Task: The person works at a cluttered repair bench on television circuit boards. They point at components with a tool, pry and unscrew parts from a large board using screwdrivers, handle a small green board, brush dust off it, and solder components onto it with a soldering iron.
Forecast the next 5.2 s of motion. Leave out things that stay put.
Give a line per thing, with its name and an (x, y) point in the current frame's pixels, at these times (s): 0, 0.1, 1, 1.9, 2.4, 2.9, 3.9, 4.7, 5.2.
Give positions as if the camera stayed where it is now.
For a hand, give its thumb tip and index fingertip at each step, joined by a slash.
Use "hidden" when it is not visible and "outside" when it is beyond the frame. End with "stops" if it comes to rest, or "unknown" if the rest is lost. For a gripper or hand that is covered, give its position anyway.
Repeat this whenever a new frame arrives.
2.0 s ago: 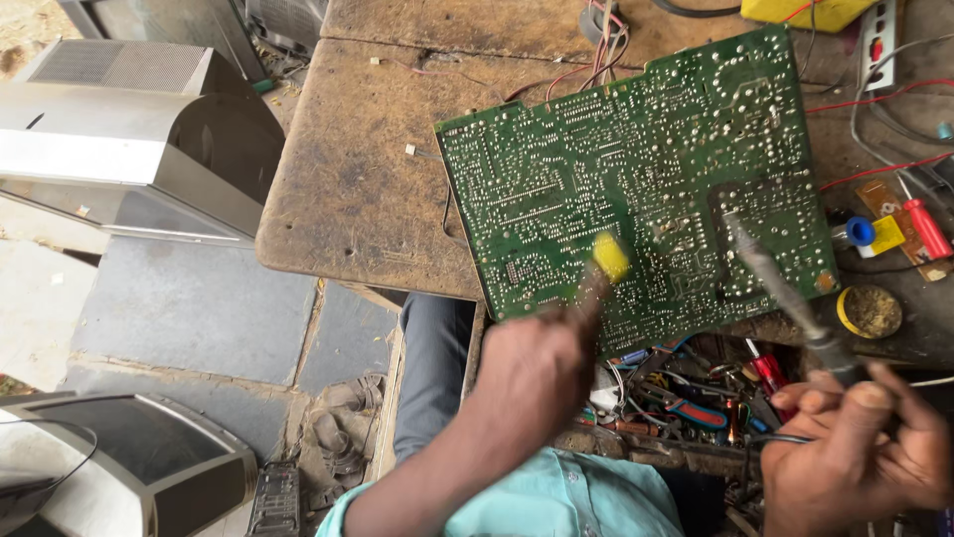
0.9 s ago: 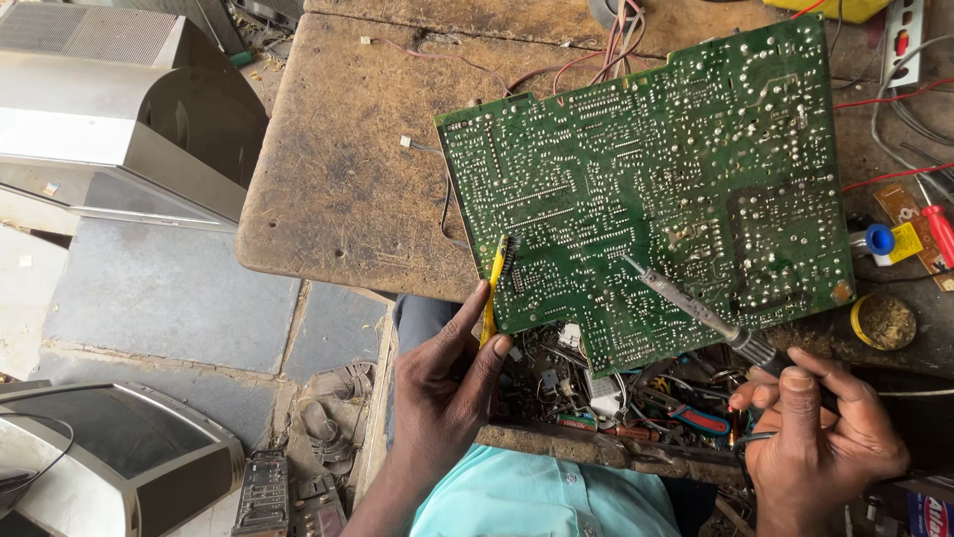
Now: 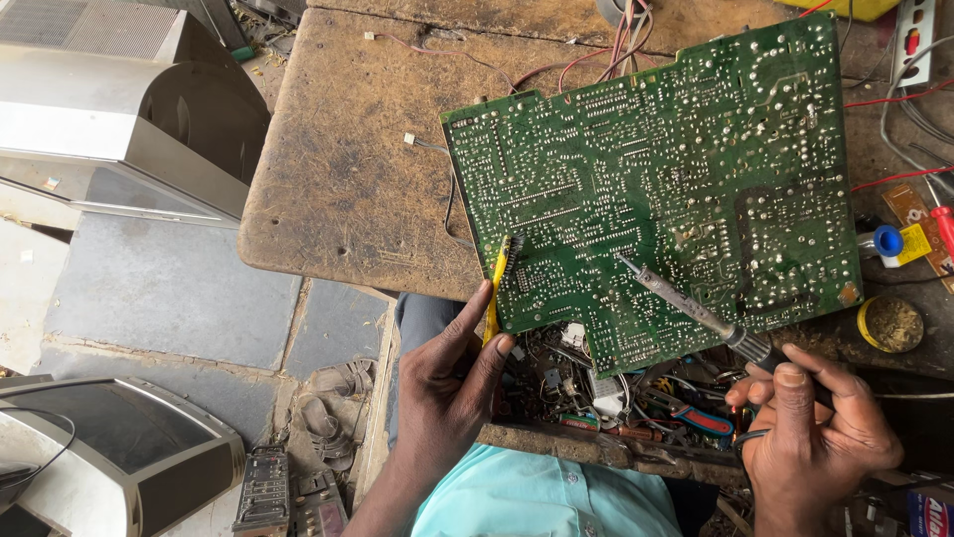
yellow toothbrush: (493, 295) (495, 297) (609, 272) (482, 278) (529, 278) (597, 250) (462, 287) (468, 280) (515, 281)
soldering iron: (741, 339) (742, 340) (831, 323) (740, 325) (738, 323) (762, 329) (740, 331) (740, 324) (755, 302)
left hand: (509, 348)/(489, 285) (511, 352)/(493, 288) (580, 347)/(601, 254) (491, 340)/(476, 268) (532, 348)/(521, 267) (578, 339)/(587, 243) (471, 339)/(456, 276) (478, 338)/(462, 274) (524, 344)/(510, 271)
right hand: (783, 367)/(775, 359) (783, 365)/(779, 358) (885, 374)/(883, 366) (788, 352)/(776, 346) (777, 350)/(784, 338) (818, 365)/(824, 345) (793, 358)/(785, 352) (791, 350)/(785, 342) (802, 315)/(807, 305)

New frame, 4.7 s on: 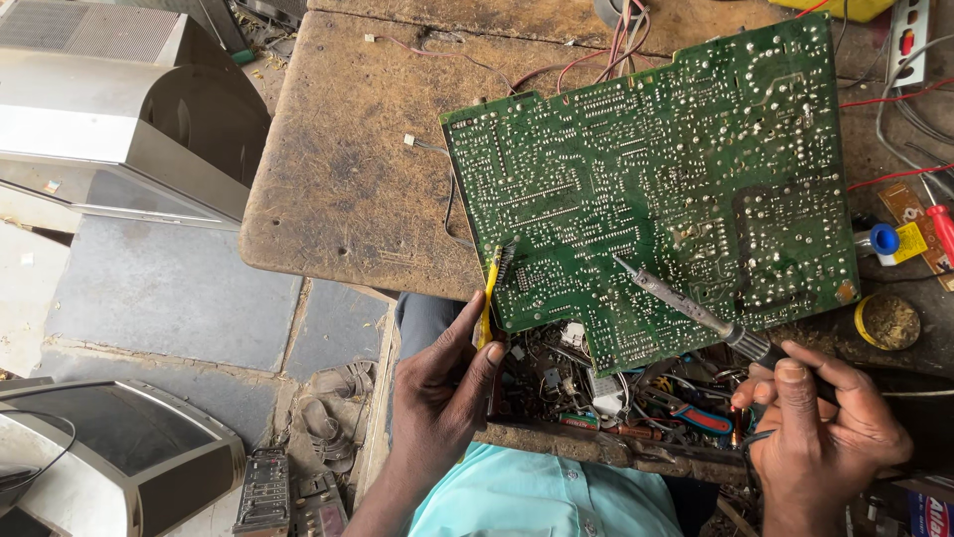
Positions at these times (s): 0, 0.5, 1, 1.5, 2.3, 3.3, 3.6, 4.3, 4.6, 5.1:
large television circuit board: (648, 194) (648, 194) (648, 194) (648, 194) (648, 194) (648, 194) (646, 201) (607, 180) (547, 112) (693, 135)
yellow toothbrush: (487, 298) (533, 302) (611, 270) (646, 349) (540, 408) stops
soldering iron: (739, 337) (754, 316) (747, 324) (845, 339) (934, 354) hidden hidden hidden hidden hidden
left hand: (499, 354)/(482, 293) (542, 359)/(529, 292) (604, 339)/(601, 267) (602, 414)/(648, 344) (525, 445)/(550, 397) (469, 317)/(433, 268) (504, 266)/(480, 235) (480, 279)/(461, 245) (440, 317)/(405, 281) (706, 483)/(825, 392)
right hand: (787, 362)/(781, 354) (797, 329)/(801, 320) (788, 342)/(796, 331) (911, 391)/(899, 384) (945, 444)/(939, 435) unknown

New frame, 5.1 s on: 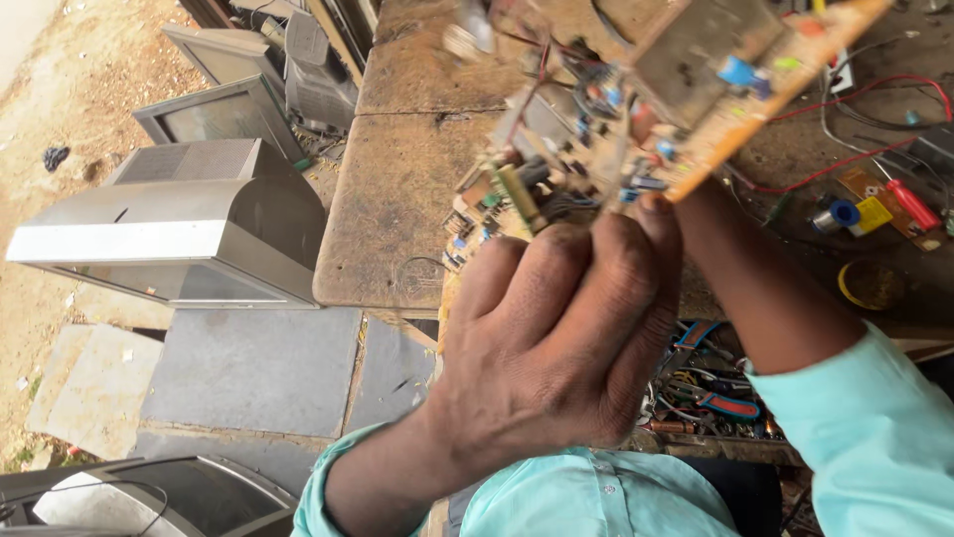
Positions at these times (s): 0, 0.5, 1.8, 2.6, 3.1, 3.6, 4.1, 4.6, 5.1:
large television circuit board: (641, 134) (653, 270) (546, 192) stops
small red screwdriver: (908, 200) (908, 200) (908, 200) (908, 200) (908, 200) (908, 200) (880, 174) (737, 351) (619, 327)
left hand: (635, 310)/(668, 216) (726, 447)/(751, 422) (539, 296)/(524, 246) (594, 305)/(592, 263) (588, 291)/(580, 257) (540, 289)/(531, 242) (591, 252)/(615, 210) (600, 247)/(615, 203) (584, 255)/(609, 208)
right hand: (708, 41)/(633, 34) (878, 212)/(817, 179) (727, 268)/(760, 249) (752, 370)/(772, 348) (841, 313)/(861, 298) (777, 353)/(793, 330) (906, 212)/(919, 196) (746, 375)/(763, 345) (623, 356)/(638, 328)

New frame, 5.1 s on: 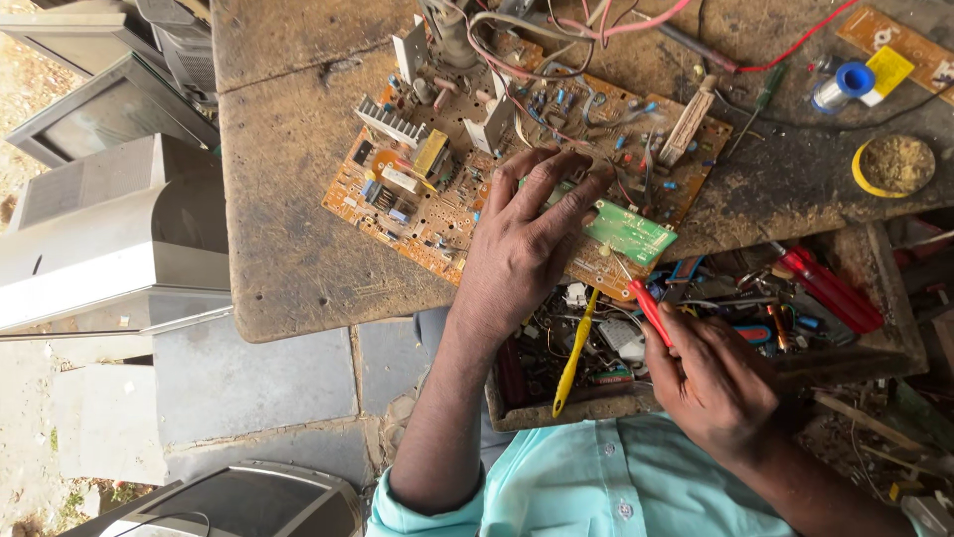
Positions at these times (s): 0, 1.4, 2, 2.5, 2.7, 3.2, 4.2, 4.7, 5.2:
small red screwdriver: (645, 303) (632, 293) (634, 285) (639, 302) (638, 294) (634, 277) (645, 273) (648, 266) (661, 274)
left hand: (588, 229)/(610, 170) (580, 224)/(607, 165) (579, 221)/(602, 163) (579, 226)/(609, 163) (574, 230)/(610, 165) (578, 229)/(610, 164) (605, 276)/(610, 167) (613, 267)/(612, 158) (610, 258)/(613, 157)
right hand: (654, 329)/(668, 299) (631, 319)/(647, 296) (636, 314)/(645, 279) (629, 320)/(645, 295) (628, 319)/(647, 290) (626, 313)/(638, 279) (644, 320)/(643, 272) (649, 321)/(644, 276) (650, 312)/(655, 269)

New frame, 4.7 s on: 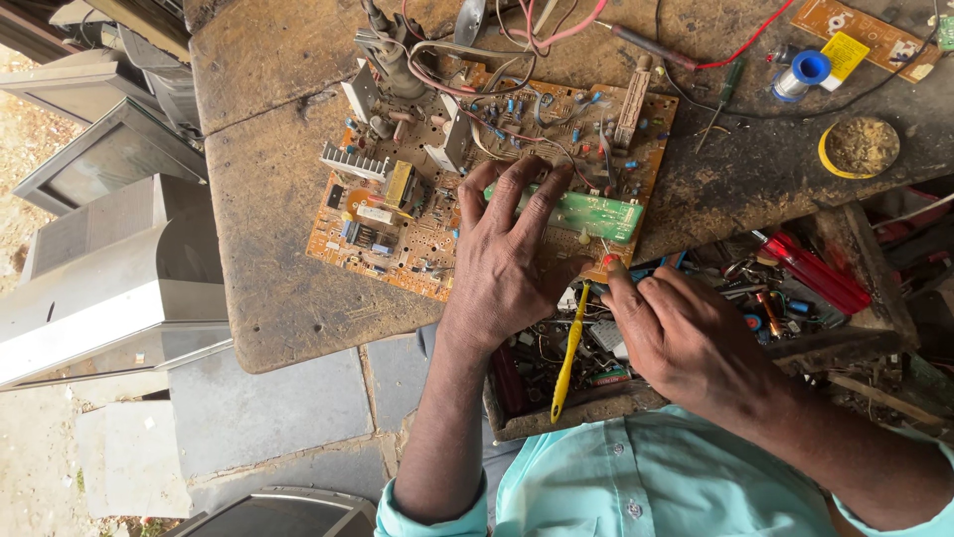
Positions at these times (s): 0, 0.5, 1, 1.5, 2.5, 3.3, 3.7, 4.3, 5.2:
small red screwdriver: (613, 267) (623, 273) (716, 309) (684, 297) (695, 293) (729, 324) (689, 272) (667, 269) (656, 257)
left hand: (585, 268)/(569, 166) (581, 260)/(570, 164) (508, 214)/(407, 162) (665, 232)/(493, 153) (590, 285)/(552, 246) (606, 310)/(549, 250) (587, 290)/(553, 255) stops
right hand: (625, 318)/(615, 275) (624, 311)/(623, 269) (719, 318)/(721, 294) (702, 321)/(693, 295) (701, 305)/(707, 280) (736, 334)/(736, 303) (697, 285)/(700, 258) (675, 284)/(676, 254) (678, 269)/(661, 253)

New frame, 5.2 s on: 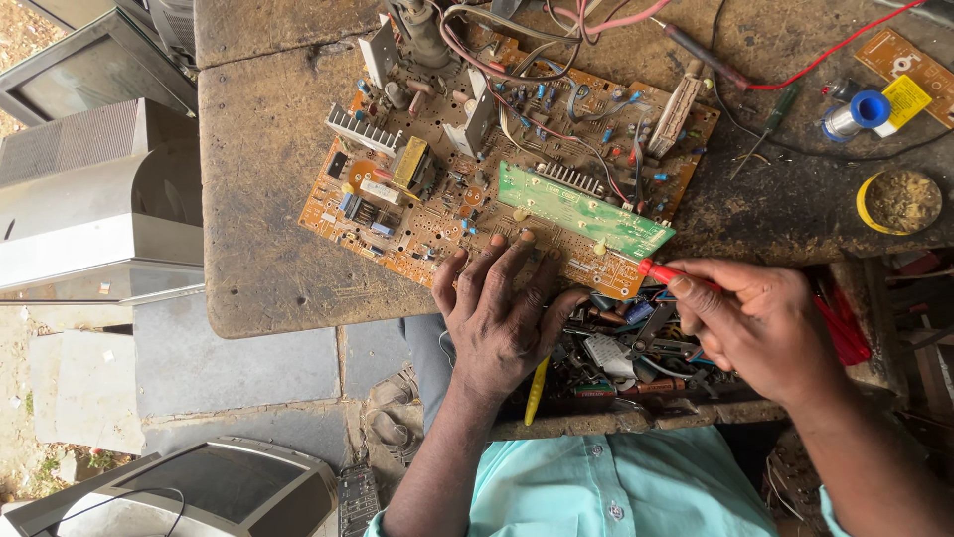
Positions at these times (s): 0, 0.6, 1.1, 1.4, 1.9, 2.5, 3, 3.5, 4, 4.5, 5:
large television circuit board: (507, 167) (507, 167) (507, 167) (507, 167) (507, 167) (507, 167) (507, 167) (507, 167) (507, 167) (474, 171) (526, 177)
small red screwdriver: (659, 273) (650, 270) (648, 263) (643, 260) (656, 265) (744, 315) (734, 316) (757, 331) (720, 338) (662, 380) (662, 380)
left hand: (582, 296)/(557, 255) (582, 293)/(555, 251) (645, 303)/(558, 248) (633, 291)/(560, 250) (624, 301)/(561, 235) (602, 256)/(596, 242) (567, 276)/(561, 259) (212, 379)/(178, 372) (536, 334)/(531, 295) (517, 330)/(529, 285) (589, 309)/(601, 264)
right hand: (680, 288)/(664, 269) (669, 285)/(657, 263) (658, 272)/(659, 267) (656, 268)/(651, 283) (659, 266)/(655, 264) (753, 327)/(748, 310) (740, 327)/(737, 306) (763, 337)/(762, 310) (742, 333)/(755, 314) (740, 358)/(746, 340) (810, 325)/(819, 285)

